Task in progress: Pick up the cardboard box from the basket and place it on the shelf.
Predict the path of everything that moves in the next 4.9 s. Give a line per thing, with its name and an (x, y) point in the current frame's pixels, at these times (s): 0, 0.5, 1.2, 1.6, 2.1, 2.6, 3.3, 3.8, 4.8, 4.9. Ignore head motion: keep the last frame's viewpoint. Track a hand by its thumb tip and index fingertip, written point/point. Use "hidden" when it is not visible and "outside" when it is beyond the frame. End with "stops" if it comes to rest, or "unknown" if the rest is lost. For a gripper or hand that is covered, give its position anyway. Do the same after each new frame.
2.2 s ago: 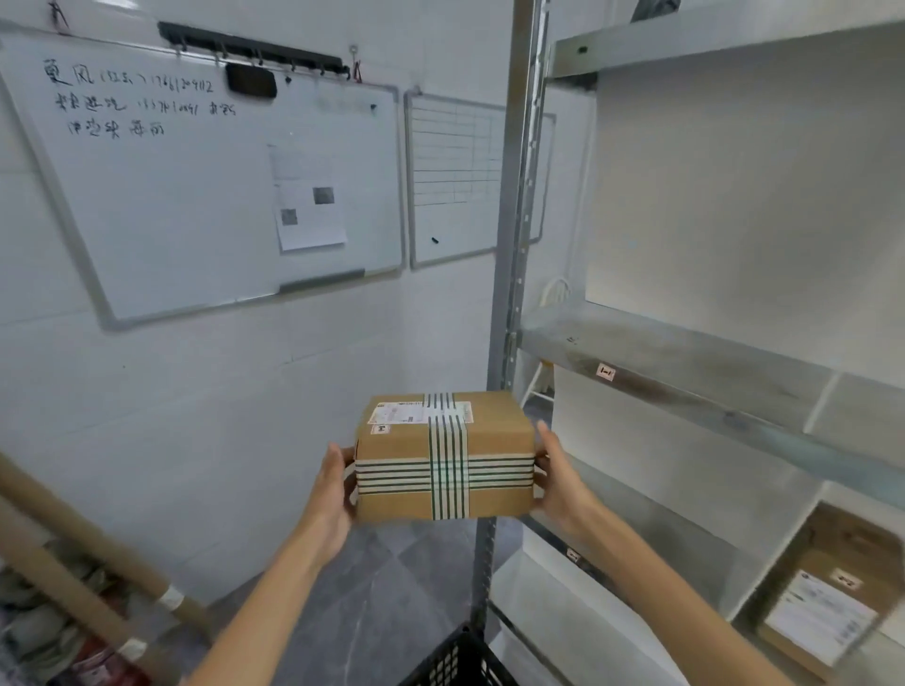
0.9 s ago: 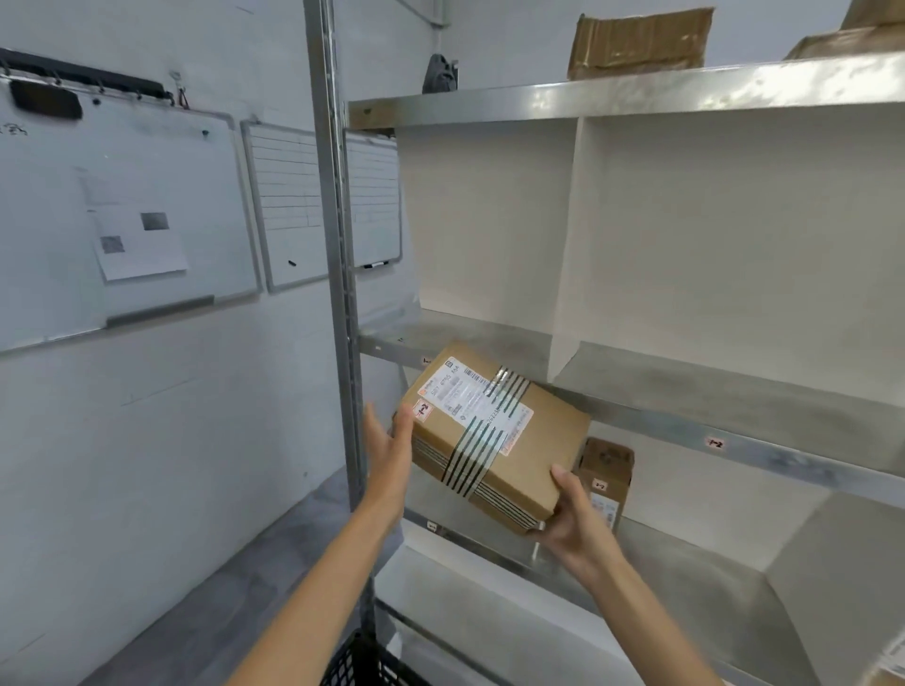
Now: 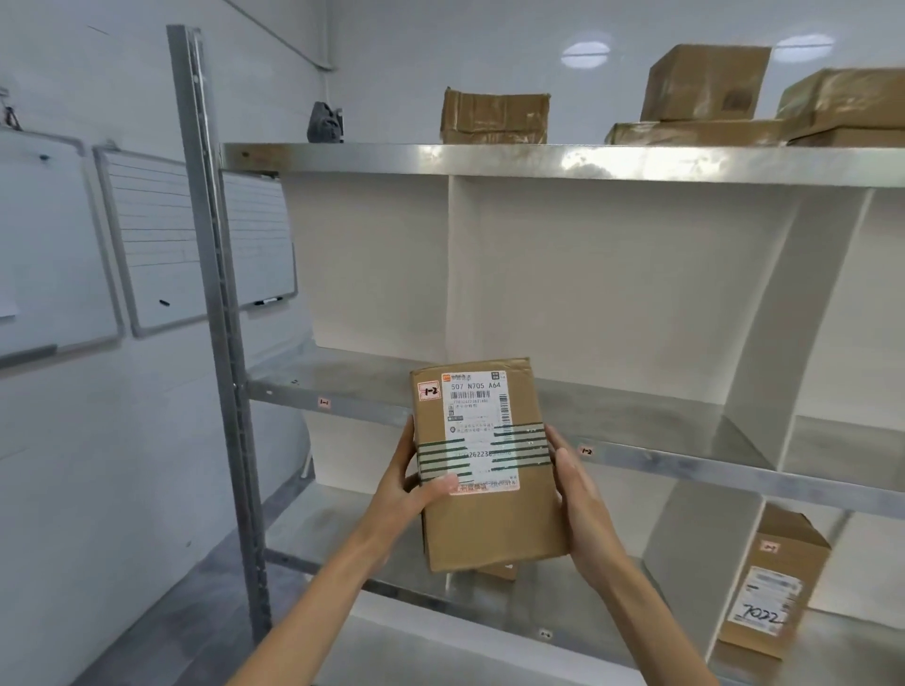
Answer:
cardboard box with green striped tape: (488, 464) (539, 485) (585, 395) (563, 359) (537, 349) (530, 342) stops
left hand: (465, 478)/(431, 417) (505, 484)/(487, 438) (546, 417)/(541, 363) (519, 377)/(529, 338) (515, 383)/(504, 330) (510, 371)/(499, 329) (508, 365)/(503, 325) (512, 354)/(491, 325) outside outside
right hand: (556, 445)/(536, 421) (602, 479)/(595, 454) (649, 407)/(649, 386) (611, 374)/(617, 341) (570, 369)/(583, 332) (563, 372)/(574, 328) (562, 372)/(573, 328) (576, 361)/(593, 335) (275, 682)/(265, 675) outside

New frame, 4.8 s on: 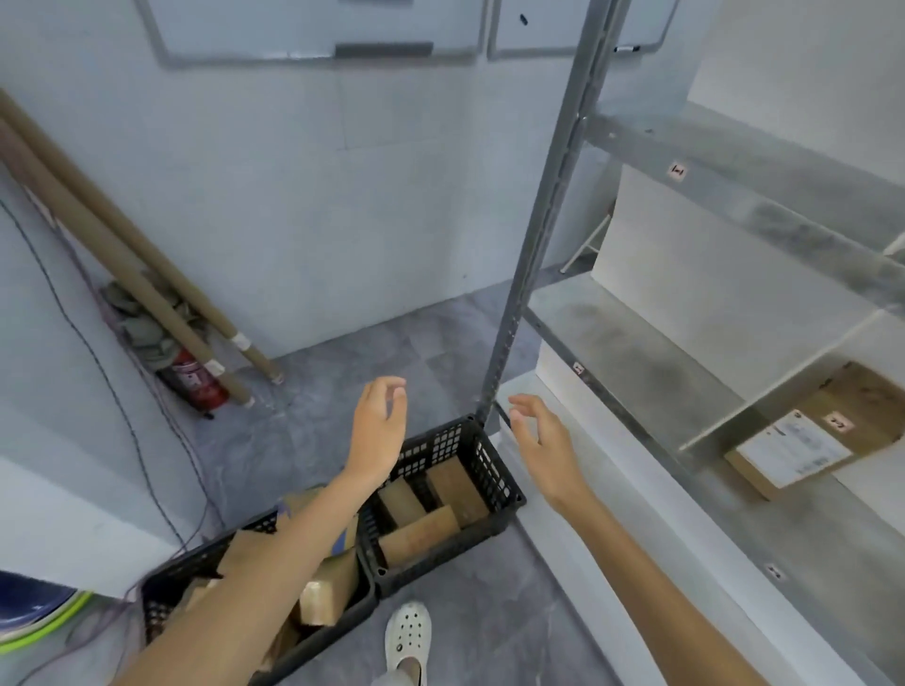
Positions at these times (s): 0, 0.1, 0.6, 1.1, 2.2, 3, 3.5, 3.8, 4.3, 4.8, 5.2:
long cardboard box with yellow-edged label: (419, 536) (419, 536) (419, 536) (416, 525) (435, 278) (660, 235) outside outside outside outside outside
left hand: (402, 385)/(409, 382) (394, 399)/(400, 398) (374, 471)/(378, 469) (382, 529)/(376, 519) (359, 289)/(372, 274) (495, 187)/(529, 211) (902, 293)/outside outside outside outside outside
right hand: (513, 409)/(506, 398) (497, 417)/(490, 410) (470, 444)/(463, 451) (453, 491)/(455, 490) (497, 313)/(500, 295) outside/(830, 305) outside outside outside outside outside

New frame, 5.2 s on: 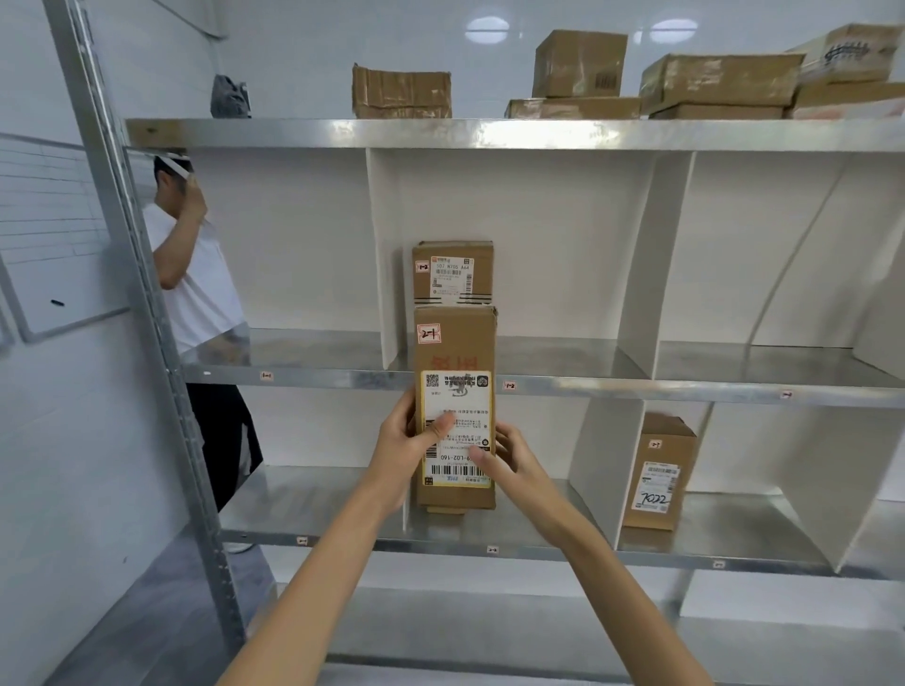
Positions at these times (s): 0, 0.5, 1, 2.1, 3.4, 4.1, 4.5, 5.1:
long cardboard box with yellow-edged label: (455, 406) (463, 417) (383, 439) (282, 477) (277, 454) (277, 470) stops
left hand: (454, 418)/(445, 386) (456, 432)/(437, 393) (364, 452)/(348, 411) (266, 498)/(256, 482) (258, 472)/(253, 458) (134, 623)/(149, 611) outside outside
right hand: (465, 450)/(478, 424) (474, 468)/(480, 425) (373, 492)/(404, 440) (269, 493)/(280, 470) (257, 471)/(285, 450) (215, 581)/(219, 554) (199, 676)/(188, 680) outside

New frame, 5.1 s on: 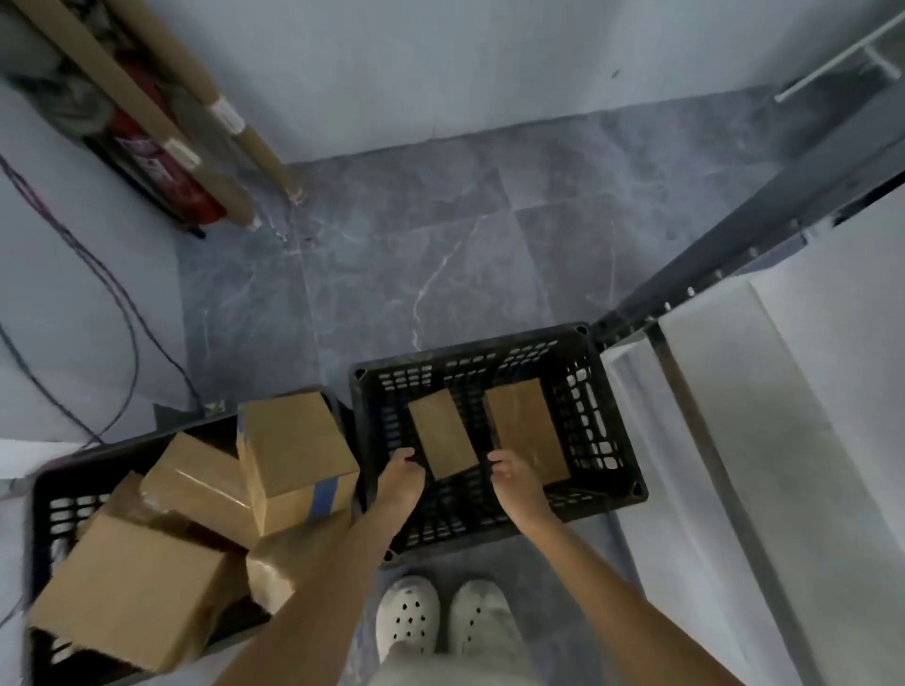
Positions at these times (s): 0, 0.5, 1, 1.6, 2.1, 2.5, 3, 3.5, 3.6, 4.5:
small cardboard box with white label: (443, 433) (446, 437) (533, 358) hidden hidden hidden hidden hidden hidden hidden
left hand: (413, 464)/(409, 450) (441, 465)/(431, 447) (474, 377)/(485, 378) unknown
right hand: (497, 468)/(486, 456) (462, 449)/(468, 437) (581, 375)/(581, 369) unknown

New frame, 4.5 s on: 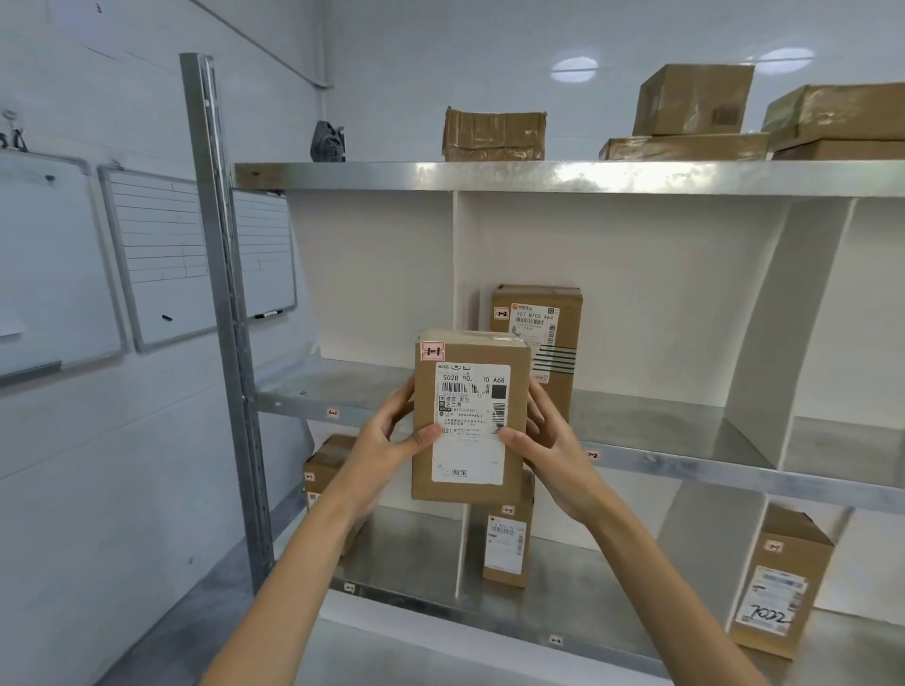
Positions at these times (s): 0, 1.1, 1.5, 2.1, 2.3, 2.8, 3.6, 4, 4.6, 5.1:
small cardboard box with white label: (471, 417) (322, 345) (324, 336) stops
taped cardboard box with corn print: outside outside outside outside outside outside outside outside outside (150, 565)
left hand: (448, 425)/(428, 375) (296, 344)/(297, 330) (303, 338)/(300, 329) (279, 335)/(272, 320) (279, 343)/(281, 326) (194, 574)/(205, 559) outside outside outside (94, 617)/(100, 604)
right hand: (492, 433)/(516, 368) (324, 348)/(357, 319) (325, 338)/(357, 313) (338, 324)/(365, 297) (321, 335)/(338, 304) (267, 548)/(256, 528) outside outside outside (197, 571)/(185, 541)

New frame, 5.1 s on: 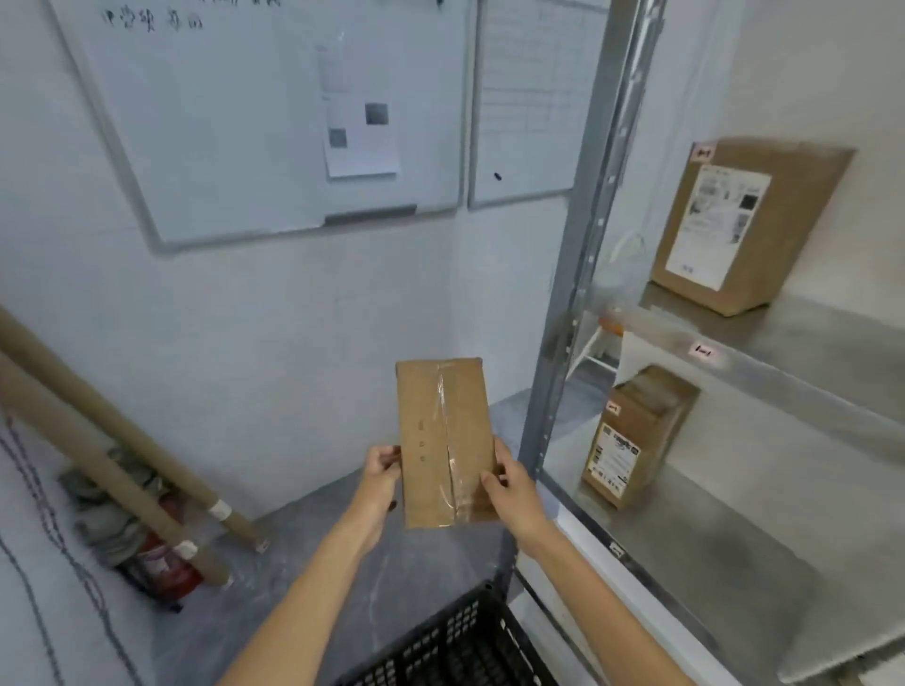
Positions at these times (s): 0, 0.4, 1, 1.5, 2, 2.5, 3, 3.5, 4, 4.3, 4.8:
taped cardboard box with corn print: (447, 441) (544, 376) outside hidden hidden hidden hidden hidden hidden hidden hidden
left hand: (399, 461)/(405, 454) (461, 377)/(463, 358) outside unknown
right hand: (485, 472)/(480, 432) (600, 441)/(617, 374) unknown

